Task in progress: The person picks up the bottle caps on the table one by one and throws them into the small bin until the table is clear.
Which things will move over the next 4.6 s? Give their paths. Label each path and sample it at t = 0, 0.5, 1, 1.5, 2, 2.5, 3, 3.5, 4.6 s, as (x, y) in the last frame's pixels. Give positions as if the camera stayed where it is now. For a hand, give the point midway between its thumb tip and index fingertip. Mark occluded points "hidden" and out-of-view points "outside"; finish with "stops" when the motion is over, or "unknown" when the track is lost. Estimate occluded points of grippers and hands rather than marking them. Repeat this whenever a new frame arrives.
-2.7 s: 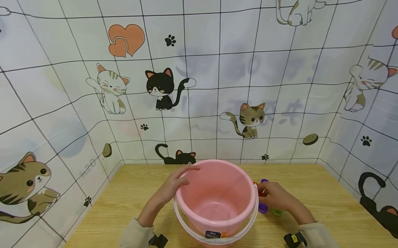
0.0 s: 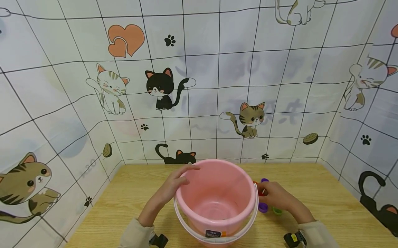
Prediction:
red bottle cap: hidden (262, 190) (261, 186) (261, 184) (261, 186) (260, 190) (260, 189) (260, 189) (258, 177)

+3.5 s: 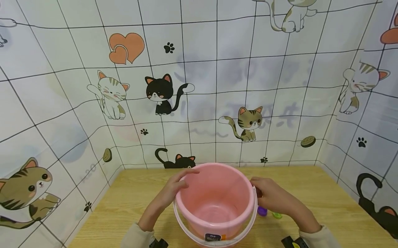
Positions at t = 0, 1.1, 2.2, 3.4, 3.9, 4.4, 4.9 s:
red bottle cap: (259, 192) (256, 180) (241, 176) (219, 171) (215, 167) (214, 166) (212, 166)
right hand: (250, 196) (254, 181) (239, 179) (218, 175) (215, 171) stops

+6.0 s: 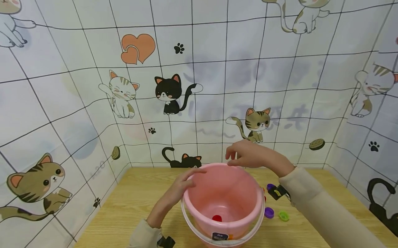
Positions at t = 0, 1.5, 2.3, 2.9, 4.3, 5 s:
right hand: (230, 164) (283, 208) (287, 216) (287, 219) (288, 218) (286, 215)

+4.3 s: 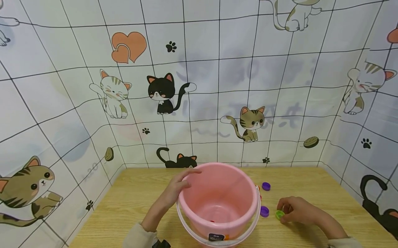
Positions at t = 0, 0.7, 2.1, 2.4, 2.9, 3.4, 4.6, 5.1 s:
green bottle cap: (280, 215) (279, 211) (277, 208) stops
right hand: (282, 216) (280, 214) (276, 210) stops

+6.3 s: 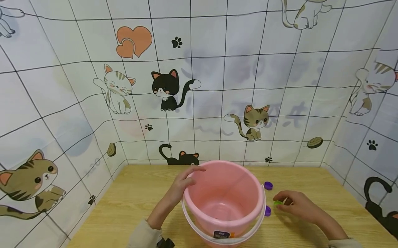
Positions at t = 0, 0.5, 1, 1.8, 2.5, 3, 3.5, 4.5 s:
right hand: (277, 204) (277, 205) (275, 207) (275, 206) (273, 207) (271, 208) (270, 208) (274, 204)

